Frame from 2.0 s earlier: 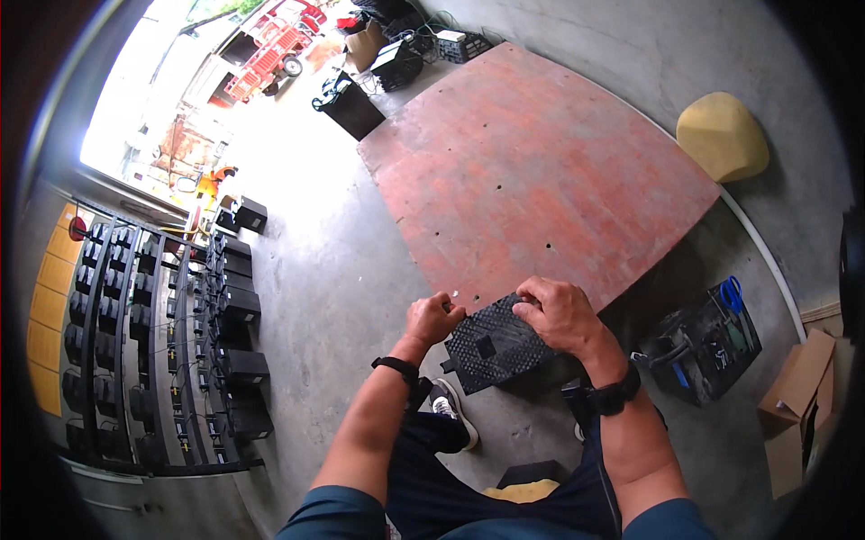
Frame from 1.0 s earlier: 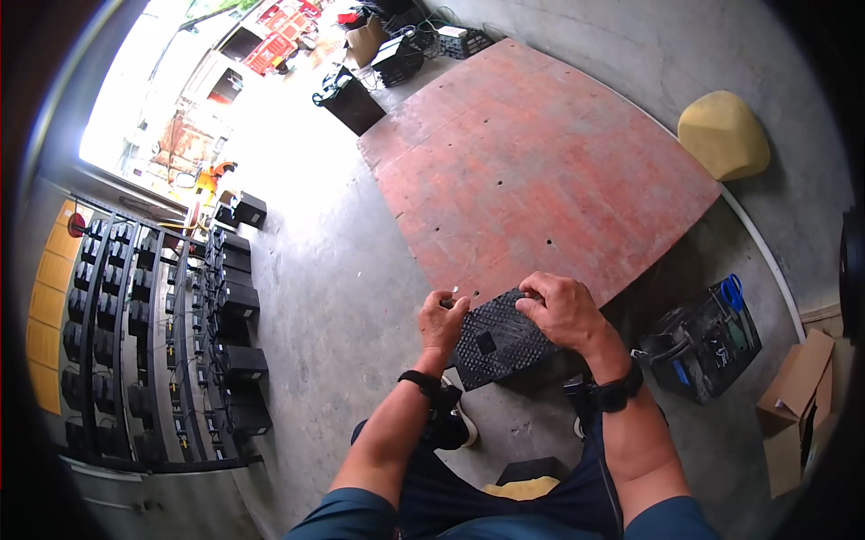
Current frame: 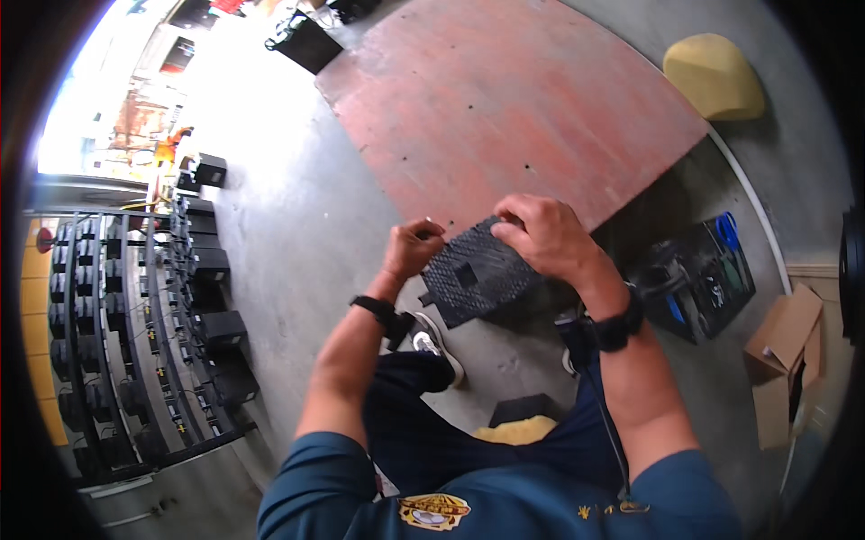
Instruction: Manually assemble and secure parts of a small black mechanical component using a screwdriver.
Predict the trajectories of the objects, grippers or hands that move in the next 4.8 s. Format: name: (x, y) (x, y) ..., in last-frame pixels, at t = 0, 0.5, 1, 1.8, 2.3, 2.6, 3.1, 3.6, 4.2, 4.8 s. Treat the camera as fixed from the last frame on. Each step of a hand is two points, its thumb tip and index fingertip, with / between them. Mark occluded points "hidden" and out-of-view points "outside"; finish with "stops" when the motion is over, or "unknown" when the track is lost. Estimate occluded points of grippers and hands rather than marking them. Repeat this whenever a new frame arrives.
black and orange screwdriver: (428, 236) (422, 238) (421, 240) (424, 238) (415, 237) (409, 216) (588, 186) (756, 366) (749, 354) (752, 355)
left hand: (439, 238)/(439, 236) (390, 254)/(381, 236) (390, 244)/(384, 234) (373, 235)/(371, 227) (372, 236)/(371, 230) (373, 239)/(372, 234) (406, 237)/(406, 230) (434, 255)/(432, 244) stops
right hand: (499, 229)/(505, 216) (477, 237)/(479, 215) (438, 245)/(409, 222) (429, 246)/(424, 225) (412, 245)/(417, 221) (405, 215)/(424, 197) (583, 189)/(597, 172) (757, 371)/(773, 358) (750, 358)/(765, 346) (753, 361)/(769, 347)

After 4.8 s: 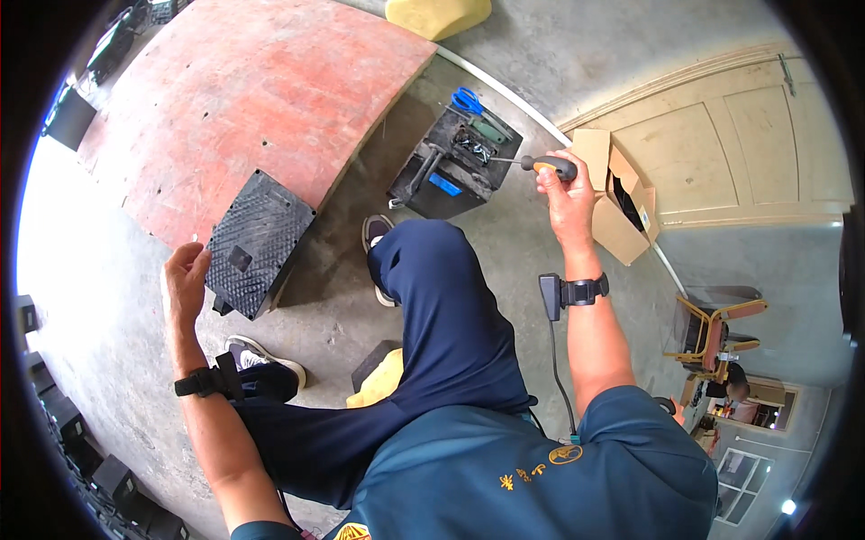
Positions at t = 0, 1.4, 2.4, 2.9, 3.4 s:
black and orange screwdriver: (539, 165) (301, 206) (270, 274) (272, 275) (276, 279)
small silver screw: hidden (234, 252) (238, 311) stops
left hand: (204, 253)/(201, 247) (172, 258)/(171, 255) (160, 279)/(156, 274) stops
right hand: (545, 168)/(555, 153) (321, 212)/(322, 168) (276, 276)/(275, 247) (279, 278)/(277, 250) (283, 284)/(281, 256)

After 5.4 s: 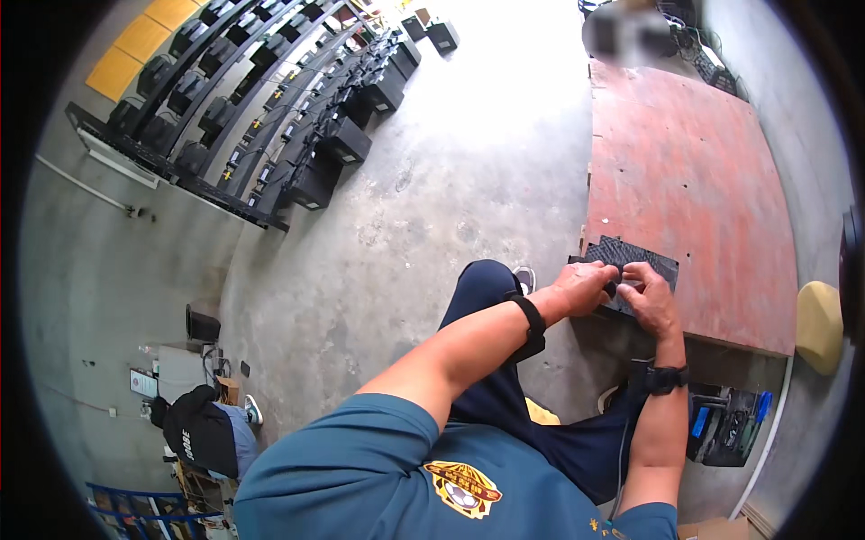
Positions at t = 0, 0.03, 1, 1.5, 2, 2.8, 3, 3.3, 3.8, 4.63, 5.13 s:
left hand: (607, 299)/(605, 277) (604, 297)/(603, 274) (503, 280)/(492, 272) (501, 280)/(491, 272) unknown
right hand: (623, 287)/(627, 269) (619, 289)/(622, 269) (607, 290)/(599, 282) (600, 293)/(604, 287) (606, 296)/(601, 287) (601, 299)/(607, 288) (601, 300)/(613, 288) (600, 298)/(609, 287) (598, 299)/(610, 288) (600, 304)/(603, 284) (596, 298)/(604, 283)

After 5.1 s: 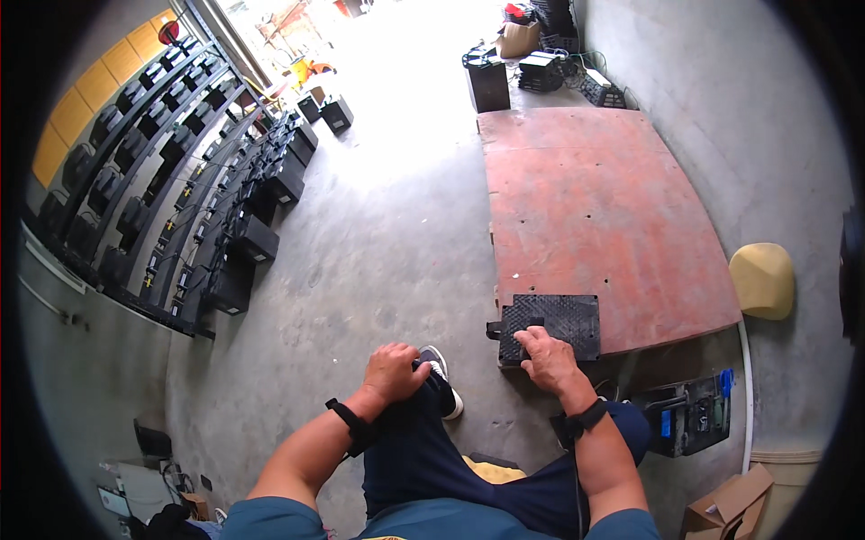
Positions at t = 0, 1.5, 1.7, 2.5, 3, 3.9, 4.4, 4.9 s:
right hand: (522, 358)/(526, 342) (521, 359)/(526, 342) (518, 362)/(525, 345) (523, 361)/(527, 346) (525, 362)/(525, 342) (536, 348)/(542, 335) stops

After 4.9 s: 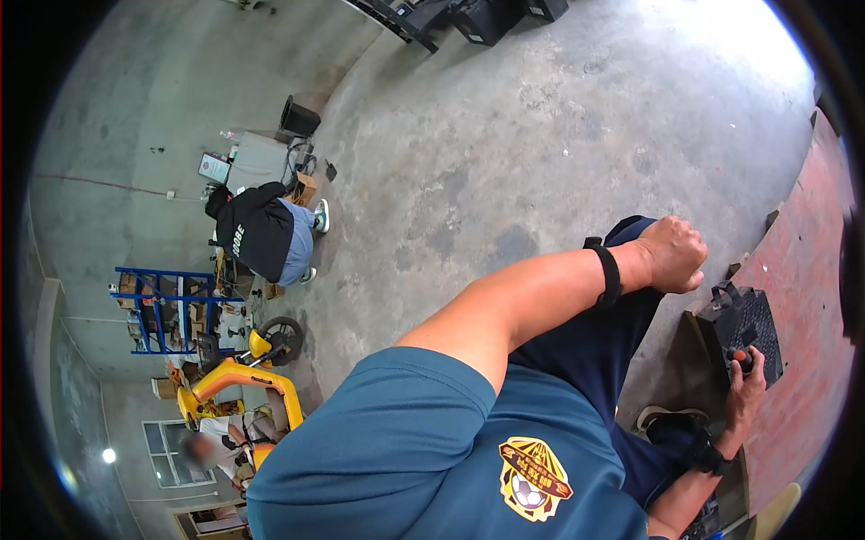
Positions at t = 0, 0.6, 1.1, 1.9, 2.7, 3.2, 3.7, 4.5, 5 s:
left hand: (694, 277)/(683, 259) (695, 277)/(684, 260) (696, 277)/(685, 259) (697, 278)/(685, 260) (696, 277)/(685, 258) (695, 276)/(691, 260) (761, 346)/(749, 344) (768, 342)/(746, 350) (756, 338)/(740, 340)
right hand: (739, 363)/(753, 347) (740, 363)/(754, 346) (739, 363)/(754, 345) (738, 363)/(753, 349) (737, 361)/(751, 346) (756, 356)/(762, 356) (797, 394)/(796, 387) (792, 417)/(792, 414) (788, 416)/(789, 412)

